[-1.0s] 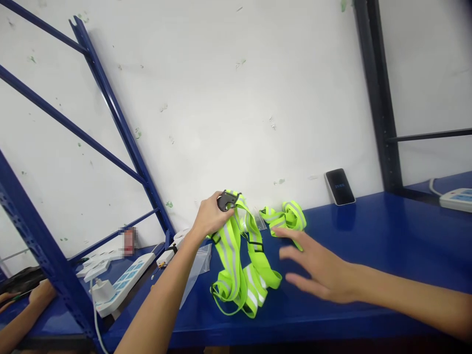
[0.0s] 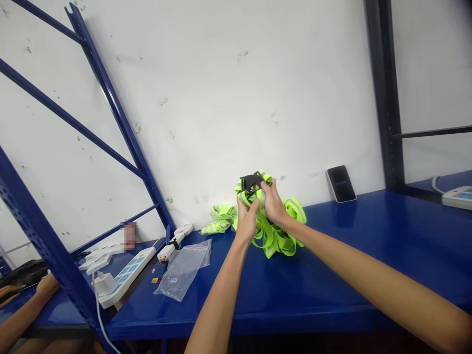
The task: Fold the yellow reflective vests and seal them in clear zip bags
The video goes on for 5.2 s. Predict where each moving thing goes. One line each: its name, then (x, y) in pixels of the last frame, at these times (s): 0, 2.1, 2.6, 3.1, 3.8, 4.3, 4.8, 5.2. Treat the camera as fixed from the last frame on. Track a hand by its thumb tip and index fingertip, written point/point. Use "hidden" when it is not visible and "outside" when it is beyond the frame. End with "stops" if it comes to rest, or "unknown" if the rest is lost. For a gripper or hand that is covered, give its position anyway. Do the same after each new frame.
yellow reflective strap vest: (268, 218) (253, 275) (254, 276) (265, 264) (273, 273) (275, 274) (257, 265) (266, 273)
left hand: (259, 199)/(248, 187) (261, 257)/(263, 264) (260, 275)/(264, 273) (259, 263)/(262, 254) (254, 237)/(254, 241) (273, 264)/(279, 251) (210, 234)/(214, 227) (248, 241)/(251, 233)
right hand: (261, 186)/(263, 174) (285, 274)/(254, 229) (287, 254)/(267, 252) (286, 268)/(277, 279) (271, 255)/(276, 257) (275, 263)/(289, 273) (275, 268)/(287, 274) (269, 271)/(266, 265)

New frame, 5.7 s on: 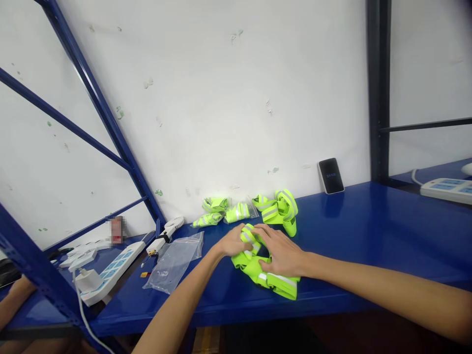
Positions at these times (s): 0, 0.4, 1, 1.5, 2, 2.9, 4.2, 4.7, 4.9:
yellow reflective strap vest: (262, 265) (253, 262) (251, 261) (254, 253) (257, 260) (261, 246) (242, 228) (239, 233) (240, 233)
left hand: (250, 248)/(248, 234) (247, 240)/(244, 230) (228, 240)/(229, 231) (239, 231)/(245, 222) (247, 257)/(250, 241) (264, 249)/(267, 229) (252, 240)/(243, 221) (231, 226)/(232, 222) (239, 230)/(235, 220)
right hand: (262, 262)/(251, 234) (254, 269)/(258, 261) (256, 270)/(262, 264) (256, 263)/(253, 234) (259, 270)/(248, 246) unknown

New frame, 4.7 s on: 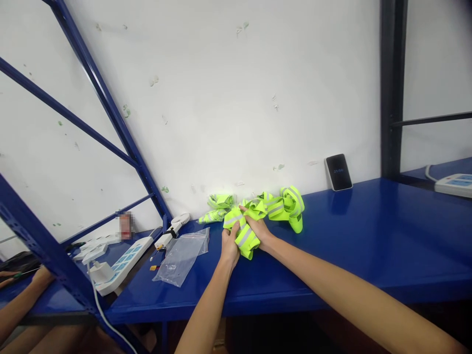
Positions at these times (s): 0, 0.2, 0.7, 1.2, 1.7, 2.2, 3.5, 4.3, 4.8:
yellow reflective strap vest: (244, 229) (246, 229) (244, 231) (246, 225) (244, 231) (247, 228) (235, 229) (254, 192) (253, 218)
left hand: (237, 221)/(237, 218) (245, 226)/(240, 216) (239, 223)/(239, 221) (233, 226)/(225, 213) (225, 223)/(232, 223) (233, 225)/(235, 216) (215, 228)/(208, 213) (256, 237)/(240, 208) (252, 236)/(238, 218)
right hand: (241, 216)/(238, 210) (245, 216)/(240, 211) (244, 218)/(240, 216) (236, 232)/(234, 220) (239, 224)/(237, 216) (243, 214)/(243, 216) (248, 214)/(247, 215) (236, 199)/(239, 197) (242, 221)/(241, 214)

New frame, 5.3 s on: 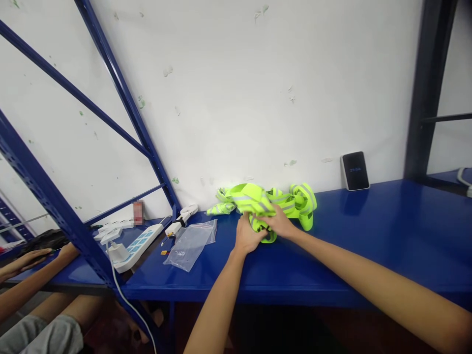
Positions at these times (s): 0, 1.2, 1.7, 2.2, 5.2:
yellow reflective strap vest: (255, 208) (252, 221) (278, 241) (274, 215) hidden
right hand: (256, 216)/(253, 208) (251, 251)/(245, 238) (270, 227)/(264, 223) (262, 215)/(263, 209) unknown

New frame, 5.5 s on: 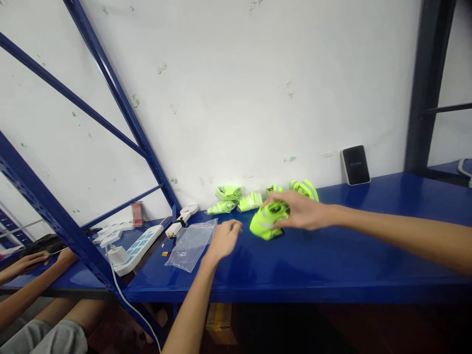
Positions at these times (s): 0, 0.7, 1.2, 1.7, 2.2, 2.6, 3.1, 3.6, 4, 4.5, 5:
yellow reflective strap vest: (268, 219) (272, 200) (272, 204) (271, 207) (272, 211) (274, 211) (274, 216) (277, 219) (279, 222) (273, 221) (282, 230)
clear zip bag: (190, 246) (236, 220) (252, 225) (243, 228) (246, 229) (249, 235) (249, 238) (252, 237) (254, 235) (254, 231) (257, 237)
left hand: (241, 223)/(242, 226) (252, 227)/(237, 197) (274, 230)/(254, 200) (275, 230)/(257, 202) (274, 236)/(256, 208) (270, 233)/(255, 210) (271, 234)/(260, 214) (274, 237)/(262, 216) (280, 243)/(268, 216) (278, 233)/(270, 213) (288, 250)/(281, 219)
right hand: (273, 227)/(269, 211) (274, 189)/(276, 182) (273, 198)/(279, 190) (272, 199)/(279, 190) (268, 206)/(277, 191) (270, 208)/(277, 191) (272, 218)/(272, 198) (275, 223)/(268, 211) (275, 226)/(270, 216) (269, 217)/(263, 206) (293, 238)/(278, 232)

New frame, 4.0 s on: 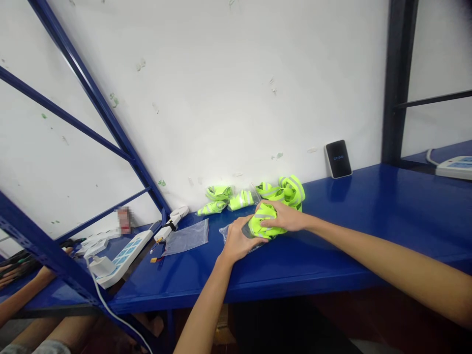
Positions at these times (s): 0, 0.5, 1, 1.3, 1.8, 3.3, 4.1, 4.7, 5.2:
yellow reflective strap vest: (265, 221) (261, 220) (269, 229) (269, 226) (264, 231) (255, 243) (252, 242) (245, 236) (242, 234)
left hand: (268, 242)/(256, 216) (267, 232)/(258, 213) (275, 249)/(268, 218) (278, 225)/(271, 206) (264, 215)/(267, 213) (267, 201)/(263, 214) (266, 199)/(263, 216) (243, 200)/(253, 200) (243, 207)/(242, 203)
right hand: (262, 225)/(257, 215) (257, 217)/(251, 206) (279, 237)/(266, 231) (265, 226)/(260, 215) (267, 231)/(256, 220) unknown

